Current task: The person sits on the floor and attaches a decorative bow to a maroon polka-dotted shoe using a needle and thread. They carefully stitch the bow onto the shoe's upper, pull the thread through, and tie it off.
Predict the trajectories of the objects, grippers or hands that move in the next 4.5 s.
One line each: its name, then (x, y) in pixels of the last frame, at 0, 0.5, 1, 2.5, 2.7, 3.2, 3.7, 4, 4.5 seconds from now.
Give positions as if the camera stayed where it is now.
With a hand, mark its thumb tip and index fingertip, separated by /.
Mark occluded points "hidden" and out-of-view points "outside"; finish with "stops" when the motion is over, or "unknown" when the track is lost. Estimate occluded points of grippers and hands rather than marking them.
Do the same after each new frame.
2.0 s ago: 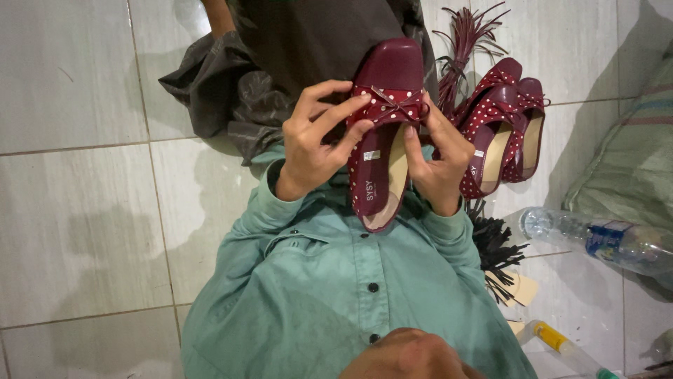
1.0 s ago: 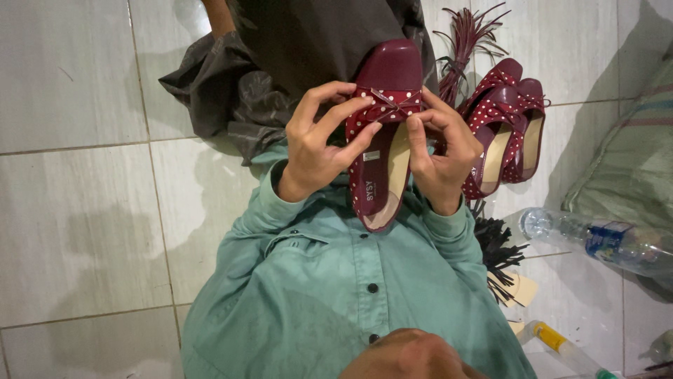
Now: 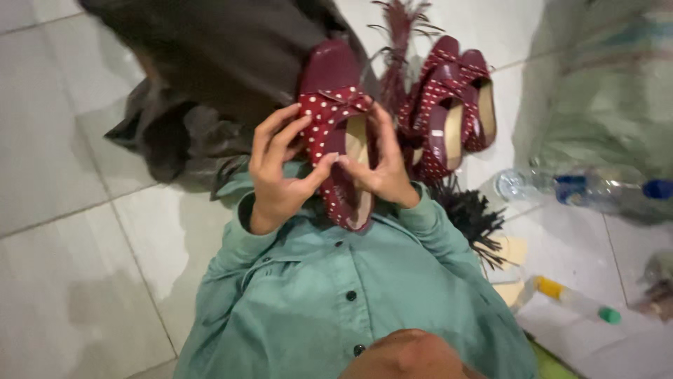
maroon polka-dot shoe with bow: (339, 132) (471, 99) (470, 117) (466, 151) stops
left hand: (334, 154)/(309, 114) (369, 166)/(369, 127) (367, 174)/(371, 149) outside outside outside outside outside outside
right hand: (347, 156)/(374, 101) (490, 106)/(520, 74) (481, 107)/(479, 98) (409, 5)/(413, 7) outside outside outside outside outside

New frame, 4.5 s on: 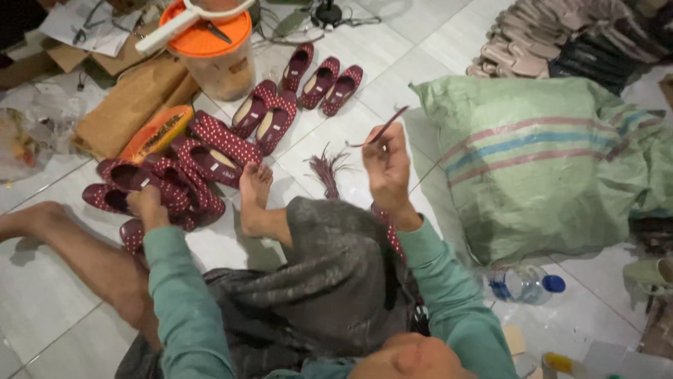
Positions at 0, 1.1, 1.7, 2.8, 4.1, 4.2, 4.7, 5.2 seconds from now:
maroon polka-dot shoe without bow: (143, 182) (219, 233) (212, 208) (238, 371) (220, 372) (224, 366) (234, 360) (233, 377)
thin maroon cord: (380, 132) (295, 232) (293, 230) (266, 253) (241, 300) (240, 295) (241, 308) hidden
left hand: (149, 177)/(134, 180) (226, 240)/(206, 237) (210, 215)/(196, 212) outside (260, 347)/(248, 341) (257, 346)/(249, 337) (270, 348)/(253, 341) (235, 371)/(214, 341)
right hand: (363, 146)/(369, 142) (294, 233)/(293, 232) (296, 226)/(294, 225) (265, 298)/(264, 299) (244, 328)/(246, 327) (246, 322)/(247, 323) (251, 336)/(252, 319) (269, 298)/(262, 279)

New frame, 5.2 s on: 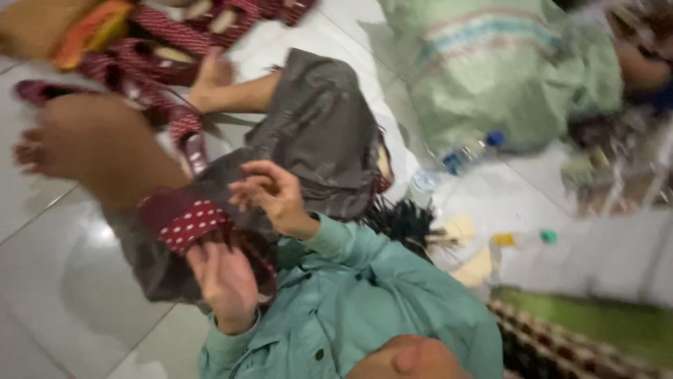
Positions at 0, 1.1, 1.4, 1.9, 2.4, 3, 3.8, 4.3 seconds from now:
maroon polka-dot shoe without bow: (210, 240) (204, 210) (205, 211) (210, 215) (212, 223) (223, 206) (235, 198) (240, 198)
thin maroon cord: hidden (213, 175) (224, 160) (238, 176) (244, 190) (250, 175) (278, 172) (271, 180)
left hand: (213, 247)/(190, 220) (224, 219)/(209, 194) (216, 224)/(212, 199) (207, 224)/(218, 193) (199, 233)/(220, 195) (197, 219)/(222, 191) (238, 208)/(246, 190) (249, 203)/(244, 186)
right hand: (247, 186)/(239, 168) (215, 183)/(205, 183) (222, 204)/(217, 203) (212, 203)/(212, 199) (217, 228)/(218, 218) (228, 202)/(226, 195) (254, 175)/(259, 170) (239, 187)/(239, 180)

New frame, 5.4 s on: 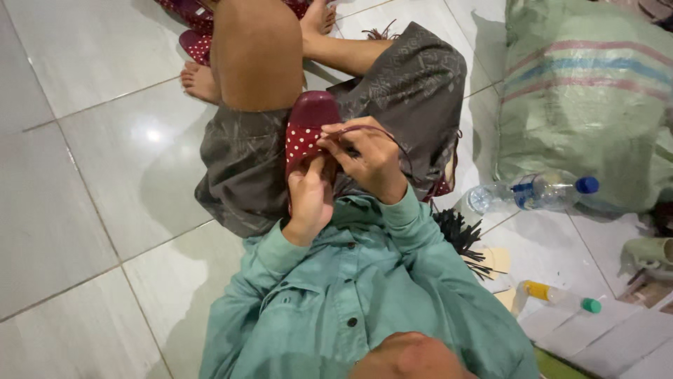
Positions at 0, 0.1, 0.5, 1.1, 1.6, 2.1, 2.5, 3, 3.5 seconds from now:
thin maroon cord: (366, 127) (352, 120) (329, 106) (327, 100) (327, 103) stops
right hand: (322, 142)/(333, 134) (321, 137)/(335, 131) (320, 136)/(327, 118) (315, 134)/(332, 97) (315, 136)/(333, 104) (320, 135)/(335, 110) stops

